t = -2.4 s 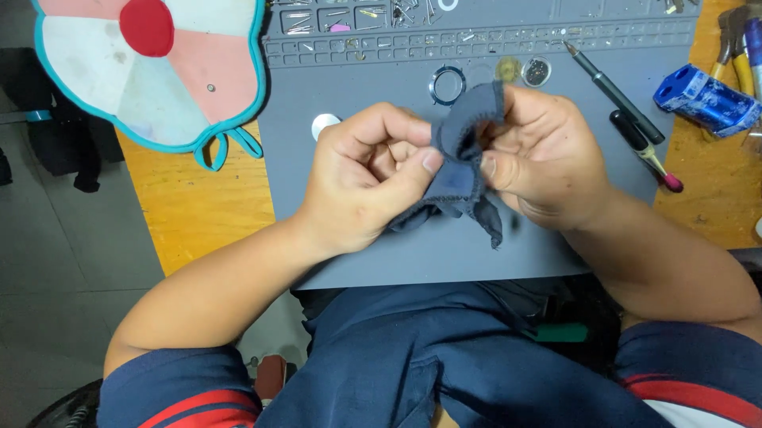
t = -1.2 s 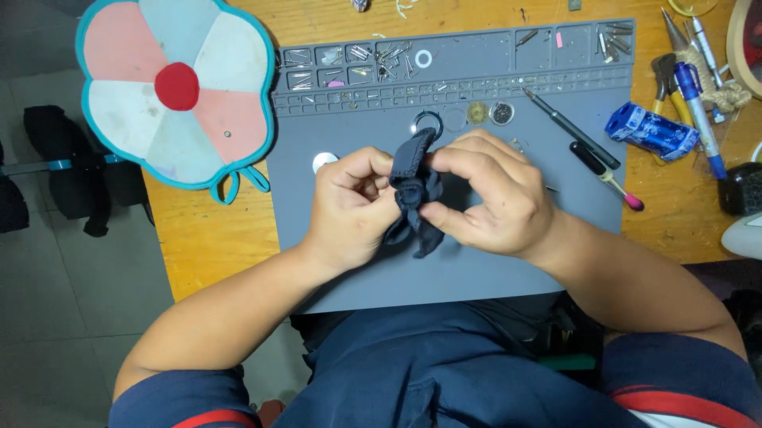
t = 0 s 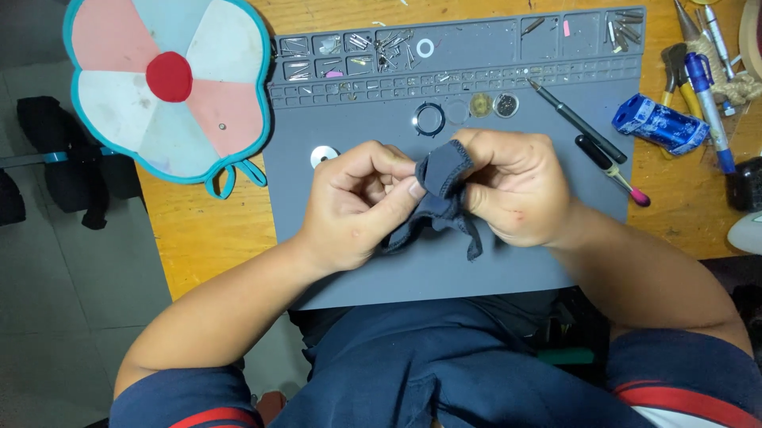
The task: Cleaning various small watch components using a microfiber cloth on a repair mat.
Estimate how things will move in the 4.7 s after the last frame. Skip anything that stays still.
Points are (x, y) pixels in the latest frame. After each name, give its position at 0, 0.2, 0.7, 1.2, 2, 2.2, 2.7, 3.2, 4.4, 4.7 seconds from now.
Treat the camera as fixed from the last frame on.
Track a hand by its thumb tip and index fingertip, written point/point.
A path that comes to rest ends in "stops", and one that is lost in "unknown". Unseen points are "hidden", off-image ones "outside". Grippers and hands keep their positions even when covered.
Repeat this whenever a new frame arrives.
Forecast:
dark blue microfiber cloth: (438, 196) (459, 176) (469, 162) (463, 163) (463, 168) (467, 169) (460, 171) (457, 169) (453, 176) (453, 169)
left hand: (418, 186)/(415, 181) (422, 195)/(426, 153) (413, 177)/(419, 146) (416, 183)/(417, 158) (432, 192)/(433, 176) (431, 196)/(432, 181) (430, 194)/(434, 179) (415, 171)/(427, 160) (424, 181)/(427, 175) (424, 180)/(427, 170)
right hand: (447, 196)/(440, 181) (461, 165)/(461, 162) (455, 158)/(445, 130) (435, 183)/(464, 169) (444, 177)/(456, 160) (442, 196)/(451, 149) (445, 174)/(447, 164) (438, 176)/(440, 151) (444, 171)/(474, 180) (452, 170)/(471, 177)

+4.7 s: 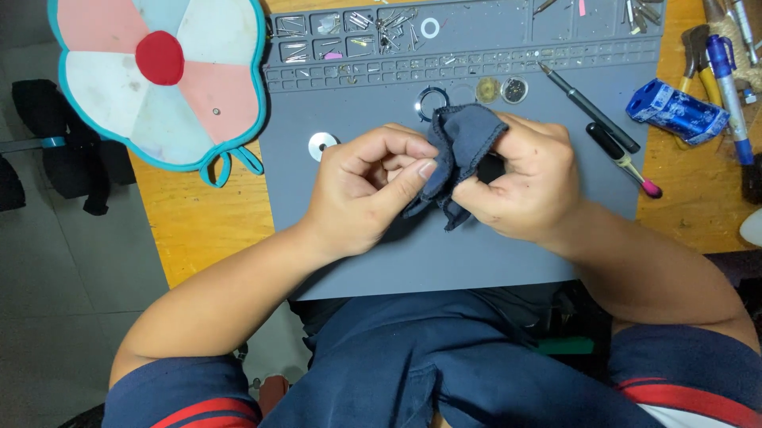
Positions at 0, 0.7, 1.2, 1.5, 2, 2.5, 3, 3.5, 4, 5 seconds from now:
dark blue microfiber cloth: (458, 157) (452, 142) (442, 168) (455, 176) (463, 181) (466, 190) (463, 183) (455, 150) (452, 153) (427, 141)
left hand: (428, 168)/(431, 158) (428, 168)/(421, 171) (424, 168)/(423, 127) (426, 169)/(429, 152) (431, 182)/(426, 171) (435, 185)/(432, 163) (433, 184)/(433, 144) (420, 164)/(410, 159) (422, 165)/(421, 142) (400, 147)/(386, 144)
right hand: (457, 159)/(478, 165) (446, 144)/(441, 140) (447, 153)/(446, 143) (443, 157)/(445, 127) (456, 146)/(443, 127) (447, 167)/(442, 144) (435, 169)/(448, 139) (443, 162)/(443, 142) (451, 143)/(451, 116) (470, 159)/(444, 123)

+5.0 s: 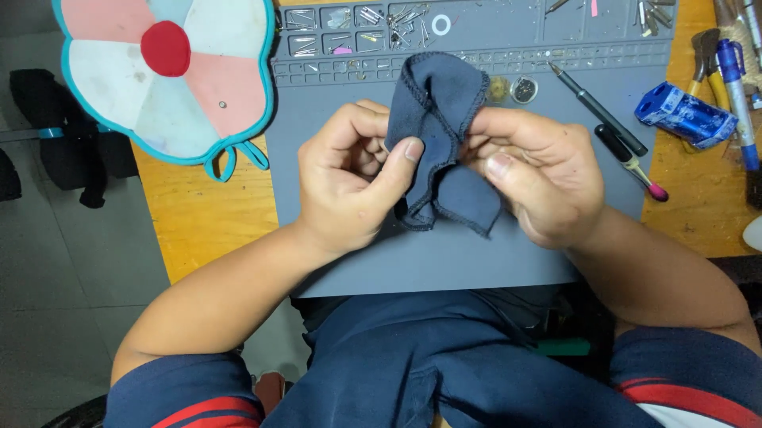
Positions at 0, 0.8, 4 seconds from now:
dark blue microfiber cloth: (441, 140) (449, 158) hidden
gold clover-shaped watch case: hidden (469, 144) (466, 168)
left hand: (414, 146)/(399, 143) (420, 154)/(414, 157) (470, 184)/(464, 148)
right hand: (483, 159)/(457, 123) (472, 149)/(467, 137) (525, 128)/(531, 106)

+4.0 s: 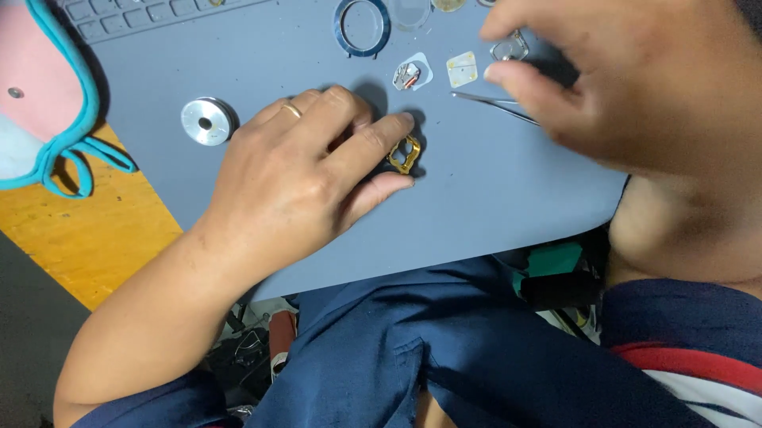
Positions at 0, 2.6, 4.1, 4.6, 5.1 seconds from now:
dark blue microfiber cloth: hidden outside (353, 187) (332, 194) (329, 217)
gold clover-shaped watch case: (405, 155) (372, 303) hidden hidden hidden
small thin square watch dial: (462, 69) (368, 128) (452, 100) (400, 130) (386, 135)
left hand: (416, 174)/(401, 117) (303, 237)/(315, 241) (275, 221)/(268, 232) (295, 226)/(314, 193) (309, 247)/(304, 254)
right hand: (501, 54)/(508, 12) outside (420, 188)/(406, 154) (378, 194)/(377, 134) (370, 187)/(369, 159)

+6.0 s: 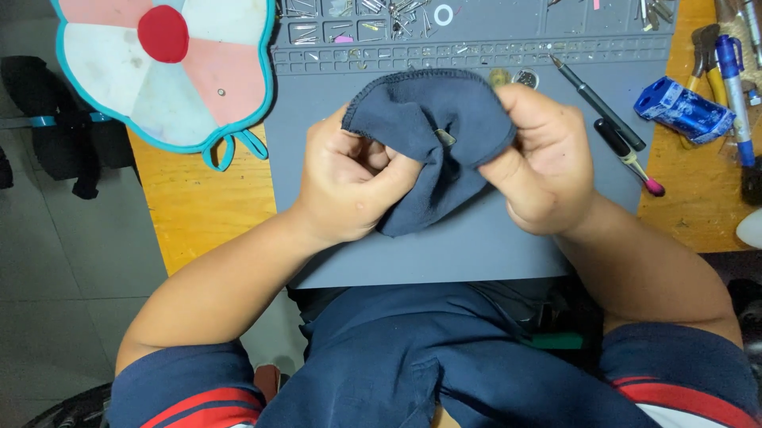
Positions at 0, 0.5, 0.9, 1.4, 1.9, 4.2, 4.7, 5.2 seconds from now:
dark blue microfiber cloth: (431, 140) (429, 140) (439, 141) (437, 142) (439, 135) (441, 163) (436, 158) (428, 158)
left hand: (421, 142)/(414, 148) (424, 144)/(408, 137) (427, 148)/(413, 138) (435, 148)/(404, 142) (437, 145)/(421, 118) (421, 157)/(429, 127) (434, 150)/(437, 138) (433, 153)/(437, 173)
right hand: (470, 138)/(463, 112) (458, 141)/(463, 132) (456, 143)/(465, 127) (457, 146)/(472, 135) (453, 139)/(470, 124) unknown

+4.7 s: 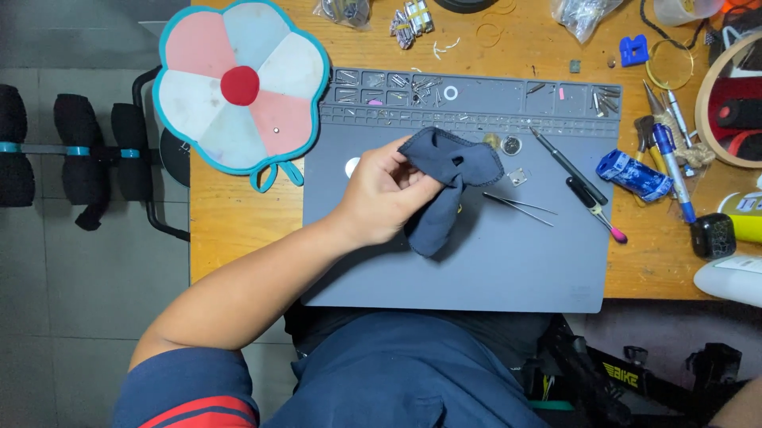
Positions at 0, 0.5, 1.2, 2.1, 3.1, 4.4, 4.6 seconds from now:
dark blue microfiber cloth: (446, 178) (441, 176) (446, 180) (460, 172) (455, 176) (461, 178) (459, 165)
left hand: (445, 172)/(448, 163) (445, 172)/(447, 189) (449, 173)/(458, 174) (455, 169)/(450, 174) (441, 176)/(441, 184) (457, 205)/(446, 182) (442, 179)/(430, 174)

